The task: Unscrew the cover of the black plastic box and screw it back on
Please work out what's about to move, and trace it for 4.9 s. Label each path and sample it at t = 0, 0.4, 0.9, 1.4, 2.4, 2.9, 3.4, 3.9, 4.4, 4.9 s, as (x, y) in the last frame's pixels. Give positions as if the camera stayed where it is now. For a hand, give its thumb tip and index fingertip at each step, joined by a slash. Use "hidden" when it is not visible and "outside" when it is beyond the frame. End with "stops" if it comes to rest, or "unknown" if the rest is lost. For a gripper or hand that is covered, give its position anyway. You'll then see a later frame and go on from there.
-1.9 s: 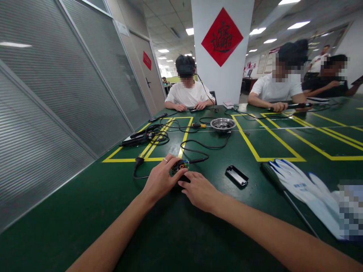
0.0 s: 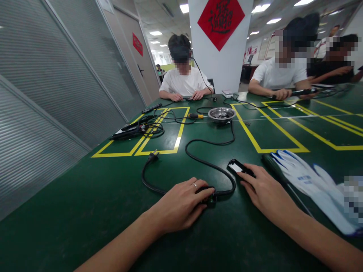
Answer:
black plastic box cover: (240, 169) (240, 169) (239, 170) (240, 172) (194, 185) (206, 194) (210, 195) (209, 195) (209, 192) (212, 190)
green-handled screwdriver: (281, 177) (281, 177) (281, 177) (281, 177) (281, 177) (281, 177) (274, 168) (296, 156) (301, 161) (297, 170)
small black screw: hidden hidden hidden hidden (230, 165) (230, 165) (230, 165) (230, 165) (229, 163) (221, 172)
left hand: (205, 207)/(218, 190) (206, 206)/(218, 192) (213, 215)/(217, 180) (209, 208)/(221, 192) (204, 199)/(210, 173) (207, 206)/(214, 186) (215, 209)/(220, 181) (214, 209)/(215, 178) (207, 206)/(215, 195) (211, 205)/(218, 193)
right hand: (246, 183)/(238, 172) (237, 197)/(223, 188) (244, 180)/(242, 165) (245, 181)/(244, 169) (240, 202)/(237, 182) (247, 196)/(240, 183) (269, 176)/(277, 177) (293, 152)/(290, 151) (290, 160)/(296, 156) (304, 168)/(316, 161)

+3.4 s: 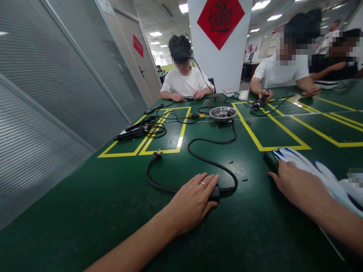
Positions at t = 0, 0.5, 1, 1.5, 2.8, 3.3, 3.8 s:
black plastic box cover: (213, 192) (212, 191) (212, 188) (214, 186) (214, 188) (207, 187) (209, 185)
black plastic box base: (213, 199) (212, 200) (213, 196) (215, 194) (214, 195) (209, 195) (210, 193)
green-handled screwdriver: (275, 165) (296, 153) (301, 158) (297, 166) hidden hidden (299, 173)
small black screw: (231, 162) (231, 162) (231, 161) (223, 169) hidden hidden hidden
small black screw: (245, 181) (245, 181) (245, 181) (245, 181) hidden hidden (221, 186)
left hand: (218, 205)/(222, 178) (217, 205)/(218, 175) (210, 202)/(217, 191) (214, 201)/(221, 189) (215, 201)/(222, 185) (207, 200)/(211, 180) (198, 197)/(207, 182)
right hand: (270, 173)/(279, 174) (293, 149)/(290, 148) (291, 156)/(296, 153) (303, 164)/(315, 157) unknown

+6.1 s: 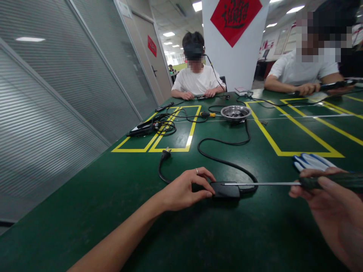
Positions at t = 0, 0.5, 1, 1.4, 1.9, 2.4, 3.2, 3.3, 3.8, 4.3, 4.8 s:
black plastic box cover: (223, 189) (223, 189) (232, 190) stops
black plastic box base: (223, 197) (224, 198) (232, 199) stops
green-handled screwdriver: (309, 183) (311, 184) (315, 174) (320, 162) (330, 137) hidden hidden hidden hidden hidden hidden
left hand: (212, 195)/(217, 197) (214, 197)/(216, 195) (226, 206)/(235, 182) (222, 202)/(237, 186) (225, 202)/(239, 188) (225, 202)/(239, 187) (223, 202)/(239, 188) (223, 202)/(239, 188) (223, 203)/(239, 187) (223, 202)/(238, 186) (228, 204)/(238, 183)

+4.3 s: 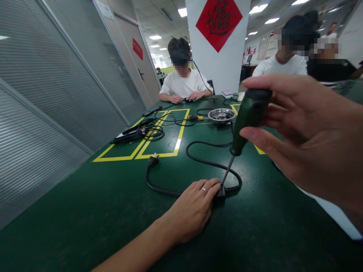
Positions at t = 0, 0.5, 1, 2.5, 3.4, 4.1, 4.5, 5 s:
black plastic box cover: (220, 192) (218, 192) (209, 193) (209, 193) (188, 174) (185, 176) (184, 176) (215, 166)
black plastic box base: (219, 199) (218, 199) (210, 202) (209, 203) (189, 182) (186, 184) stops
green-handled screwdriver: (244, 127) (276, 115) (222, 142) hidden (280, 181) stops
left hand: (210, 205)/(223, 187) (214, 206)/(222, 185) (209, 209)/(211, 186) (217, 213)/(213, 183) (191, 181)/(191, 171) (187, 187)/(188, 172) (187, 186)/(187, 172) (188, 189)/(188, 171)
right hand: (250, 137)/(248, 87) (278, 119)/(300, 48) unknown

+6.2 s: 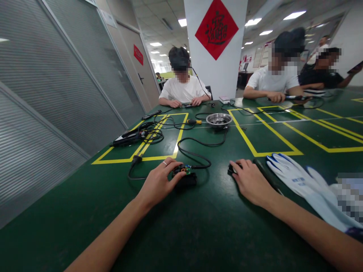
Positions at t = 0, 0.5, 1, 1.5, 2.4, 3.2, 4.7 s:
circuit board with power cord: (181, 170) (177, 166) (182, 170) (203, 196) (203, 203) (203, 204) (205, 200)
black plastic box base: (187, 181) (185, 180) (204, 205) (204, 209) stops
left hand: (184, 172)/(184, 164) (181, 168)/(181, 161) (184, 172)/(184, 164) (203, 208)/(204, 184) (188, 206)/(189, 205) (187, 208)/(186, 211) (206, 212)/(209, 180)
right hand: (234, 170)/(230, 160) (201, 190)/(196, 178) (211, 212)/(205, 199) (227, 195)/(216, 185) (227, 204)/(220, 203) (226, 203)/(220, 204) (227, 198)/(215, 192)

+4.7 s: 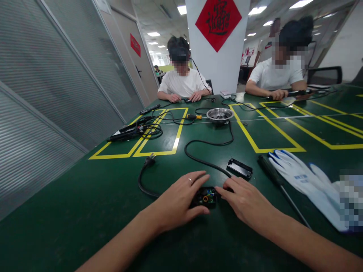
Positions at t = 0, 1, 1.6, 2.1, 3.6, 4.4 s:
black plastic box cover: (239, 169) (236, 166) (195, 183) (203, 190) (204, 188) (206, 187)
circuit board with power cord: (205, 197) (202, 189) (206, 189) hidden hidden hidden
black plastic box base: (205, 205) (202, 196) (202, 196) (204, 197) (205, 195) (207, 194)
green-handled screwdriver: (275, 178) (275, 178) (275, 178) (275, 178) hidden (295, 166)
small black screw: hidden hidden (230, 164) (230, 164) (230, 164) (219, 172)
left hand: (206, 210)/(209, 177) (209, 194)/(211, 175) (195, 193)/(204, 172) (208, 200)/(212, 181) (207, 198)/(210, 179) (205, 200)/(213, 186)
right hand: (228, 196)/(215, 189) (242, 177)/(242, 158) (242, 182)/(238, 171) (243, 186)/(238, 174) unknown

